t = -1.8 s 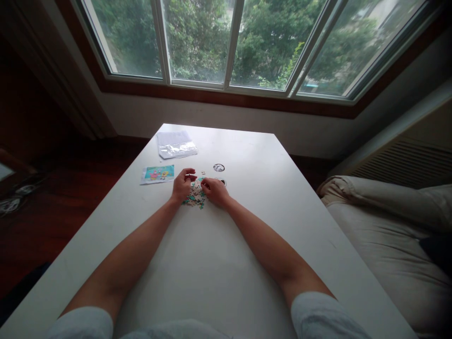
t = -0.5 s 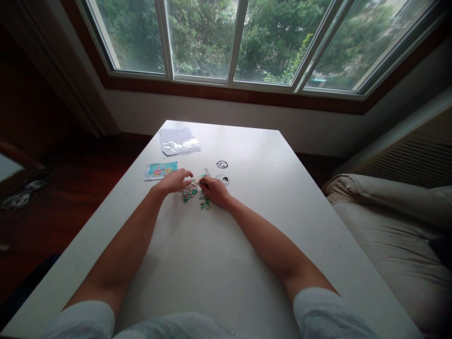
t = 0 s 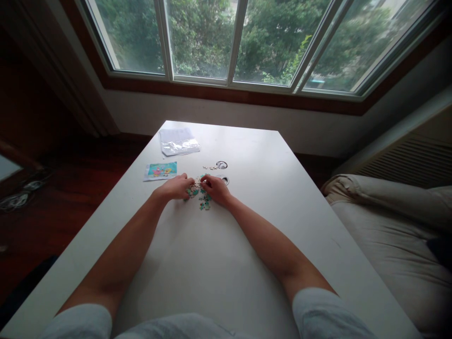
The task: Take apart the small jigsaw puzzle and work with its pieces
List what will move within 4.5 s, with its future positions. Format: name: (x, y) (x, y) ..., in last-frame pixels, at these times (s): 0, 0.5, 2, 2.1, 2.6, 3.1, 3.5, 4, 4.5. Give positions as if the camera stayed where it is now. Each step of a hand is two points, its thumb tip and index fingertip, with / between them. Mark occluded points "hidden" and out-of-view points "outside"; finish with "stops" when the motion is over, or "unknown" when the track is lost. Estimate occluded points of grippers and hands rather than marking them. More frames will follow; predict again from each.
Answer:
small colorful jigsaw puzzle pieces: (199, 192) (199, 190) (195, 193) (195, 192) (193, 192) (188, 192) (185, 191) (185, 190) (191, 192)
left hand: (187, 197)/(194, 186) (190, 193)/(193, 188) (193, 182)/(189, 186) (193, 183)/(189, 186) (191, 186)/(189, 186) (188, 182)/(189, 184) stops
right hand: (202, 184)/(202, 183) (211, 173)/(209, 174) (199, 185)/(197, 184) (198, 186)/(196, 183) (194, 190)/(194, 188) (188, 202)/(187, 193) (188, 198)/(189, 197) (185, 199)/(188, 194) (196, 182)/(198, 185)

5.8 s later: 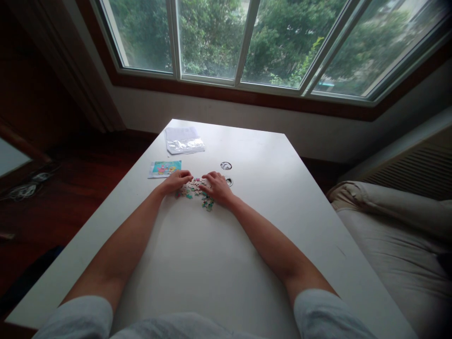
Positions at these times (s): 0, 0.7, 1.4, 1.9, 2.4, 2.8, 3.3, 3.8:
left hand: (194, 179)/(191, 183) (193, 177)/(191, 181) (192, 176)/(192, 181) (191, 185)/(193, 182) (190, 195)/(188, 187) (190, 194)/(190, 192) (184, 192)/(188, 192) (187, 187)/(190, 186)

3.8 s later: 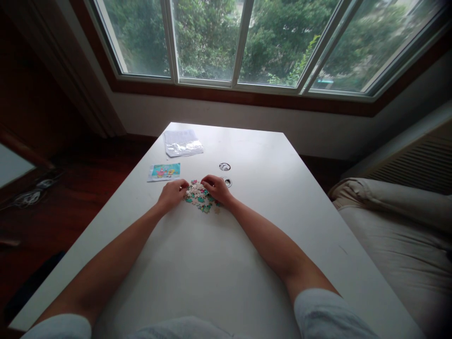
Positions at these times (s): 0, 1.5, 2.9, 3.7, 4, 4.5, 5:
small colorful jigsaw puzzle pieces: (199, 197) (204, 198) (208, 201) (206, 201) (207, 201) (198, 200) (197, 202)
left hand: (186, 189)/(189, 188) (197, 193)/(199, 183) (198, 194)/(203, 195) (194, 187)/(200, 187) (197, 191)/(202, 192) (219, 223)/(224, 205) (214, 214)/(217, 199)
right hand: (204, 183)/(202, 185) (214, 172)/(210, 177) (212, 172)/(209, 177) (212, 172)/(209, 177) (214, 171)/(209, 176) (231, 162)/(216, 168) (229, 162)/(217, 169)

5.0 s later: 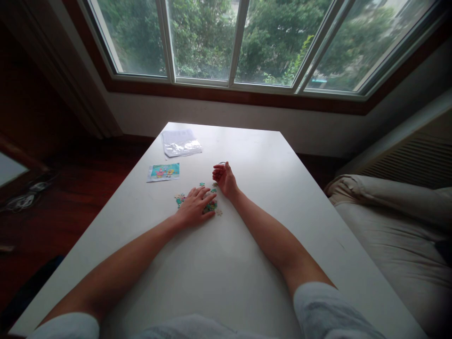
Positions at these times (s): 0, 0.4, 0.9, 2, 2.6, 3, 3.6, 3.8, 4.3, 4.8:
left hand: (214, 213)/(218, 198) (217, 215)/(219, 205) (214, 211)/(213, 208) (213, 210)/(209, 207) (212, 209)/(209, 207) (213, 210)/(208, 208) (213, 208)/(206, 210) (213, 209)/(206, 212) (212, 208)/(208, 208) (211, 209)/(207, 208)

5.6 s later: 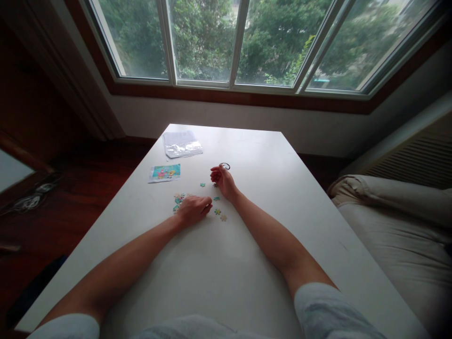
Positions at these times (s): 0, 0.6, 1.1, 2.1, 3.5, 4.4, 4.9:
left hand: (211, 206)/(208, 207) (210, 202)/(206, 205) (211, 205)/(204, 209) (193, 184)/(194, 188) (196, 197)/(198, 187) (196, 191)/(197, 186) (194, 192)/(198, 190)

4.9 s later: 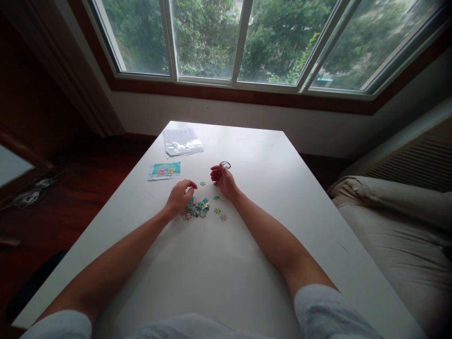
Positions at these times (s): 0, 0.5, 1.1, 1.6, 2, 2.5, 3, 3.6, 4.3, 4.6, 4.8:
small colorful jigsaw puzzle pieces: (197, 208) (197, 208) (198, 206) (201, 207) (197, 202) (203, 199) (203, 200) (202, 206) (202, 208) (201, 208) (203, 203)
left hand: (194, 190)/(198, 189) (198, 194)/(199, 188) (193, 190)/(195, 184) (207, 204)/(209, 193) (216, 220)/(219, 213) (202, 198)/(202, 189) (206, 201)/(207, 188) (210, 209)/(212, 199) (209, 214)/(213, 199) (209, 226)/(219, 204) (208, 210)/(213, 194)
right hand: (221, 164)/(213, 170) (212, 169)/(206, 174) (203, 180)/(199, 178) (218, 167)/(210, 173) (221, 165)/(212, 172) (209, 171)/(202, 177) (210, 171)/(200, 174) (218, 167)/(210, 172) stops

